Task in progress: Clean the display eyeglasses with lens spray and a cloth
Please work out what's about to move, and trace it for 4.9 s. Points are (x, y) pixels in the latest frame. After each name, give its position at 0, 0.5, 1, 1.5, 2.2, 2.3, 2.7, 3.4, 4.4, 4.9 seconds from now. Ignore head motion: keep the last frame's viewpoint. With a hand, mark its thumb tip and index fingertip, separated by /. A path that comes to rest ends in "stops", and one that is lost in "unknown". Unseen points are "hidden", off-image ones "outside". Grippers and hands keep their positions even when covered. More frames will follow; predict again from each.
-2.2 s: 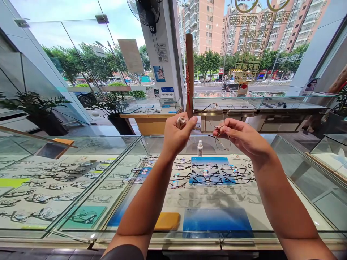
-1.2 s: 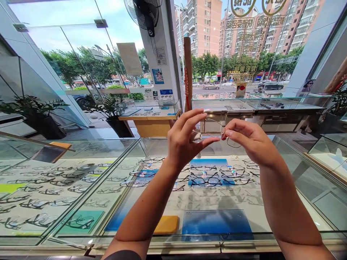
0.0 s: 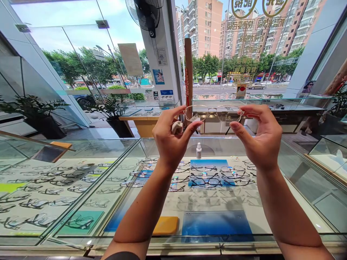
left hand: (201, 124)/(187, 108) (199, 120)/(184, 107) (198, 121)/(184, 109) (199, 123)/(184, 110) (200, 120)/(189, 109) (201, 120)/(189, 109) (199, 122)/(185, 109) (202, 121)/(188, 106) (201, 126)/(180, 111) (204, 126)/(184, 111)
right hand: (231, 123)/(239, 110) (233, 121)/(238, 108) (234, 120)/(241, 106) (231, 121)/(235, 108) (234, 121)/(242, 107) (234, 121)/(242, 107) (233, 121)/(238, 109) (227, 130)/(240, 110) (242, 118)/(239, 110) (244, 114)/(241, 114)

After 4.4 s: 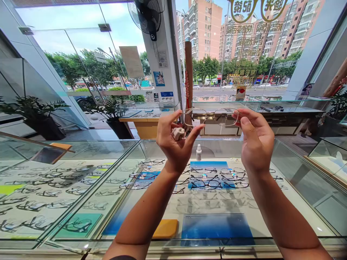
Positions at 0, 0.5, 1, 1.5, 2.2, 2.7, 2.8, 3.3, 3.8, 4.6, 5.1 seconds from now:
beige cleaning cloth: (178, 134) (180, 133) (181, 132) (184, 134) (184, 135) (183, 136) (182, 135) (198, 149) (200, 154) (194, 134) (188, 135)
thin gold-rimmed eyeglasses with dark temple tips: (211, 117) (214, 118) (215, 119) (221, 123) (218, 123) (216, 123) (218, 122) (230, 128) (224, 131) (265, 110) (244, 174)
left hand: (202, 127)/(181, 113) (204, 128)/(185, 113) (207, 128)/(187, 113) (213, 132)/(193, 116) (212, 132)/(193, 115) (212, 132)/(191, 115) (212, 130)/(190, 115) (209, 124)/(208, 123) (211, 131)/(211, 135) (207, 139)/(202, 142) (202, 142)/(198, 144)
right hand: (242, 120)/(239, 112) (244, 116)/(241, 116) (244, 117)/(244, 116) (241, 117)/(227, 115) (248, 109)/(227, 117) (247, 111)/(229, 117) (252, 109)/(230, 117) (223, 132)/(223, 128) (220, 139)/(219, 136) (254, 126)/(256, 126) (249, 178)/(247, 177)

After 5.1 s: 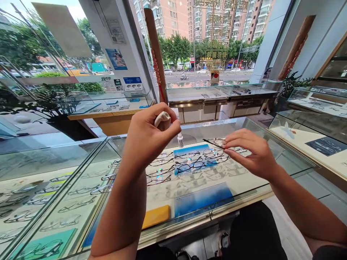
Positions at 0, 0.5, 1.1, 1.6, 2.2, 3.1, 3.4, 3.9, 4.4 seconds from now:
beige cleaning cloth: (162, 120) (164, 121) (167, 122) (170, 126) (172, 128) (171, 120) (170, 119) (162, 114) (163, 115)
thin gold-rimmed eyeglasses with dark temple tips: (220, 144) (209, 180) (208, 178) stops
thin dark-rimmed eyeglasses: hidden (215, 157) (215, 157) (215, 157) (214, 156) (194, 108) (190, 109) (203, 95) (200, 97)
left hand: (179, 125)/(175, 128) (180, 126)/(176, 129) (181, 127)/(178, 130) (184, 133)/(181, 135) (185, 134)/(181, 139) (192, 117)/(188, 120) (189, 116)/(186, 120) (176, 112)/(174, 116) (174, 111)/(165, 109)
right hand: (226, 152)/(224, 151) (214, 180)/(215, 181) (213, 180)/(213, 182) (225, 158)/(225, 162) (225, 157)/(223, 161) (193, 114)/(194, 115) (191, 116)/(191, 117) (204, 99)/(204, 101) (202, 102)/(201, 104)

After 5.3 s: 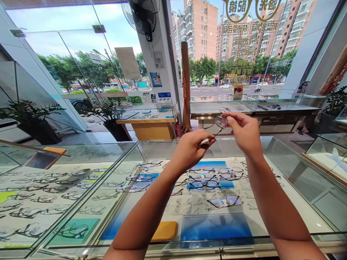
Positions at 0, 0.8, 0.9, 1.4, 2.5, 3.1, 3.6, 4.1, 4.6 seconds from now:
beige cleaning cloth: (204, 143) (206, 144) (206, 143) hidden hidden (186, 164) (185, 169) (187, 161) (195, 169)
thin dark-rimmed eyeglasses: (221, 121) (222, 120) (224, 119) (228, 122) (230, 123) (219, 145) (212, 155) (205, 163) (211, 155)
small white spray bottle: (197, 152) (197, 152) (197, 152) (197, 152) (195, 137) (188, 158) (189, 161) (192, 160) (198, 168)
left hand: (214, 140)/(215, 144) (213, 142)/(215, 144) (215, 142)/(216, 145) (194, 132)/(195, 137) (197, 134)/(196, 137) (191, 151)/(193, 146) (194, 158)/(196, 155) (197, 155)/(196, 165) (206, 167)/(201, 171)
right hand: (227, 117)/(222, 114) (226, 114)/(225, 115) (228, 113)/(226, 114) (235, 110)/(232, 112) (238, 110)/(235, 112) (218, 146)/(218, 148) (210, 156)/(210, 159) (203, 166)/(204, 168) (209, 158)/(209, 160)

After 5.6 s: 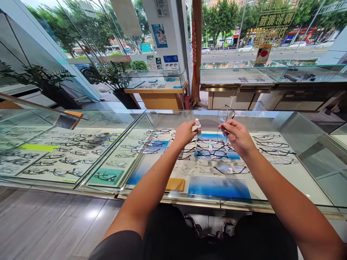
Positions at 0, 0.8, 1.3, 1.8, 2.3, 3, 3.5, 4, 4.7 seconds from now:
beige cleaning cloth: (194, 129) (189, 124) (206, 138) (212, 143) (218, 144) (217, 146) (218, 144) (208, 134) (217, 139)
thin dark-rimmed eyeglasses: (225, 124) (230, 119) (228, 118) (225, 121) (222, 122) (225, 119) (223, 120) (218, 131) (222, 127)
left hand: (200, 130)/(197, 128) (194, 126)/(191, 120) (210, 127)/(207, 130) (212, 128)/(213, 134) (219, 132)/(223, 137) (224, 137)/(222, 139) (222, 139)/(221, 136) (212, 125)/(211, 126) (222, 137)/(219, 138)
right hand: (223, 124)/(223, 127) (229, 120)/(229, 123) (229, 121)/(228, 123) (224, 124)/(223, 126) (220, 126)/(220, 128) (224, 124)/(224, 126) (222, 125)/(222, 127) (217, 133)/(219, 131) (223, 124)/(220, 126)

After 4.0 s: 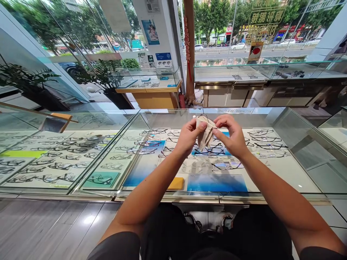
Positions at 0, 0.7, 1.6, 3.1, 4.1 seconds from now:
beige cleaning cloth: (204, 131) (214, 137) (210, 141) (205, 136) (201, 133)
thin dark-rimmed eyeglasses: (214, 129) (218, 125) (217, 124) (215, 124) (209, 134)
left hand: (208, 123)/(207, 124) (218, 135)/(215, 135) (213, 129)/(211, 136) (201, 119)/(205, 130) (197, 116)/(202, 126)
right hand: (213, 130)/(215, 129) (219, 122)/(215, 123) (214, 127)/(211, 128) (215, 127)/(216, 132) (209, 137)/(210, 141)

